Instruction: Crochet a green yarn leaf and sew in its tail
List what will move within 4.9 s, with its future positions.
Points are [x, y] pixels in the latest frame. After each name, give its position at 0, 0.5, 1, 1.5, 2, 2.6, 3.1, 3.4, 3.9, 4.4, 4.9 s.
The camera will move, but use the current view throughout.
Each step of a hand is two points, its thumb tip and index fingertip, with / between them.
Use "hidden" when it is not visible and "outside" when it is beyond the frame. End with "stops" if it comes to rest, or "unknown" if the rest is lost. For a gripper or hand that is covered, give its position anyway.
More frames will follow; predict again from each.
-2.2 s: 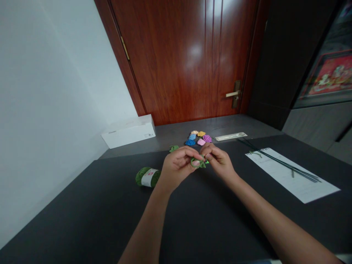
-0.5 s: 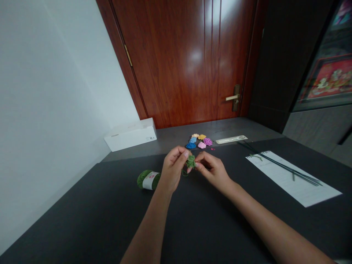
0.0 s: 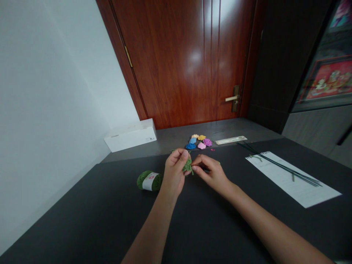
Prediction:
green crocheted leaf: [188, 166] [186, 166] [185, 163] [187, 164] [184, 162] [188, 162] [193, 157] [191, 160] [194, 158] [194, 157] [190, 156]
dark-handled crochet hook: [199, 166] [199, 165] [197, 163] [200, 162] [204, 160] hidden hidden hidden [206, 156] [205, 157] [203, 158]
left hand: [189, 150]/[188, 159] [189, 150]/[186, 158] [188, 149]/[185, 157] [189, 151]/[192, 152] [184, 149]/[186, 147] [186, 151]/[187, 150] [193, 157]/[192, 156] [189, 157]/[190, 154] [177, 148]/[175, 148] [198, 163]/[194, 157] [187, 151]/[187, 154]
right hand: [192, 168]/[193, 169] [194, 166]/[193, 168] [196, 164]/[195, 167] [195, 167]/[195, 175] [206, 155]/[198, 161] [188, 165]/[193, 168] [194, 160]/[199, 165] [195, 163]/[199, 167] [198, 159]/[202, 164] [194, 161]/[200, 165] [201, 156]/[198, 159]

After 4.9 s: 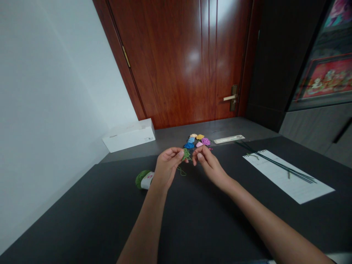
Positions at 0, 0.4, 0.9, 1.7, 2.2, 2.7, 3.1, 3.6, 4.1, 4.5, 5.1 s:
green crocheted leaf: [186, 154] [186, 154] [186, 154] [185, 156] [183, 157] [181, 158] [176, 137] [158, 119] [160, 117] [163, 117] [165, 118]
dark-handled crochet hook: [199, 156] [198, 157] [196, 156] [194, 158] [193, 159] [191, 160] [190, 140] [188, 129] [186, 113] [187, 112] [197, 105]
left hand: [183, 149]/[184, 153] [187, 153]/[184, 153] [186, 153]/[184, 153] [186, 156]/[182, 152] [187, 159]/[182, 151] [177, 149]/[182, 148] [177, 133]/[175, 132] unknown
right hand: [197, 154]/[194, 158] [192, 157]/[194, 161] [192, 158]/[193, 161] [194, 160]/[191, 162] [194, 161]/[190, 162] [192, 162]/[188, 163] [186, 143]/[183, 148] [166, 135]/[161, 127] [184, 116]/[178, 121] [184, 114]/[179, 118] [168, 114]/[180, 125]

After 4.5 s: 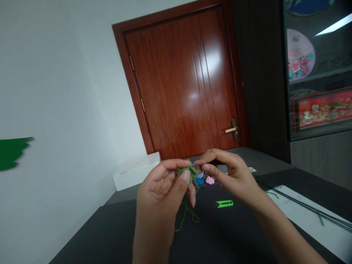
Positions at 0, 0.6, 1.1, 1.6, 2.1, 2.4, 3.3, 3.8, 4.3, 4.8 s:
green crocheted leaf: [188, 173] [188, 172] [187, 163] [186, 164] [182, 164] [184, 168] [176, 162] [176, 161] stops
dark-handled crochet hook: [202, 164] [209, 162] [210, 161] [207, 166] [203, 159] [205, 161] [188, 173] stops
left hand: [191, 173]/[188, 168] [194, 175]/[188, 168] [188, 171]/[184, 169] [186, 173]/[187, 165] [182, 162]/[184, 161] [186, 166]/[189, 166] [173, 159]/[172, 160] stops
right hand: [200, 166]/[197, 168] [191, 169]/[199, 176] [190, 165]/[198, 172] [188, 165]/[195, 171] [194, 161]/[191, 161] [186, 166]/[192, 168] [184, 175]/[175, 174] [184, 174]/[173, 173] [185, 173]/[175, 171] [186, 173]/[176, 170]

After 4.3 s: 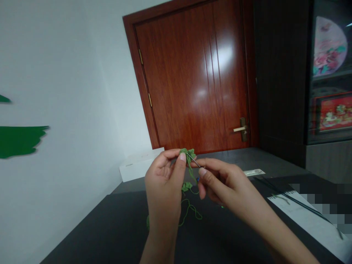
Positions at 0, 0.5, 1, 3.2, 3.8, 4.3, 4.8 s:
green crocheted leaf: [188, 155] [189, 154] [193, 153] [197, 162] [199, 163] [200, 164] [204, 162]
dark-handled crochet hook: [202, 168] [202, 167] [206, 165] [211, 168] [211, 169] [212, 169] [215, 165]
left hand: [185, 155]/[184, 153] [185, 155]/[184, 153] [187, 158]/[190, 156] [189, 174]/[201, 166] [190, 174]/[202, 168] [192, 176]/[203, 169] [190, 160]/[189, 156]
right hand: [197, 169]/[185, 166] [198, 169]/[186, 165] [202, 169]/[189, 167] [203, 171]/[190, 168] [202, 171]/[190, 170] [202, 172]/[195, 174] [204, 164]/[198, 158]

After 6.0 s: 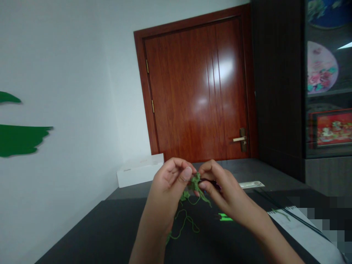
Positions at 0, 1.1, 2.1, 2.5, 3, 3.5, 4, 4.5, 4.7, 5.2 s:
green crocheted leaf: [195, 180] [197, 185] [197, 191] [196, 192] [190, 184] [189, 185] [188, 178] [192, 179] [199, 169] [200, 169]
dark-handled crochet hook: [208, 181] [213, 185] [212, 187] [212, 185] [211, 178] [210, 182] [235, 179] [211, 173] [213, 162] [212, 163]
left hand: [193, 167]/[192, 172] [195, 166]/[196, 176] [199, 173]/[199, 184] [201, 173]/[196, 181] [193, 164]/[187, 173] [193, 165]/[189, 175] [192, 164]/[182, 168] [196, 163]/[189, 167] [197, 163]/[192, 161] [199, 170]/[197, 166]
right hand: [199, 182]/[200, 181] [200, 187]/[206, 190] [200, 192]/[207, 193] [201, 192]/[208, 193] [208, 180]/[213, 182] [205, 185]/[209, 186] [241, 187]/[228, 190] [198, 176]/[200, 178] [201, 165]/[204, 170] [201, 163]/[203, 173]

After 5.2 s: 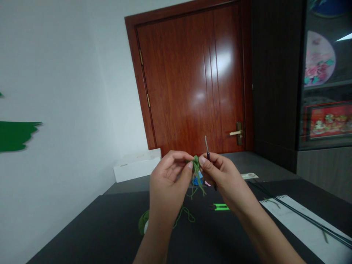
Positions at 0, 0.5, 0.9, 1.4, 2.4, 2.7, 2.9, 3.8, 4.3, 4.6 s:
green crocheted leaf: [196, 163] [193, 157] [192, 161] [190, 165] [191, 167] [187, 164] [187, 164] [191, 167] [188, 161] [184, 161]
dark-handled crochet hook: [209, 156] [212, 161] [209, 160] [210, 159] [211, 162] [217, 159] [221, 156] [211, 160] [207, 163] [206, 166]
left hand: [195, 164]/[193, 159] [192, 163]/[196, 158] [189, 164]/[194, 160] [188, 166]/[193, 163] [193, 168]/[194, 162] [191, 168]/[190, 159] [190, 167]/[190, 159] [192, 169]/[195, 166] [187, 163]/[188, 163] [181, 163]/[181, 162]
right hand: [197, 156]/[199, 166] [193, 164]/[197, 163] [194, 165]/[197, 168] [193, 163]/[198, 167] [197, 159]/[197, 165] [199, 158]/[203, 170] [202, 157]/[205, 157] [194, 160]/[198, 170] [191, 167]/[195, 167] [187, 170]/[193, 177]

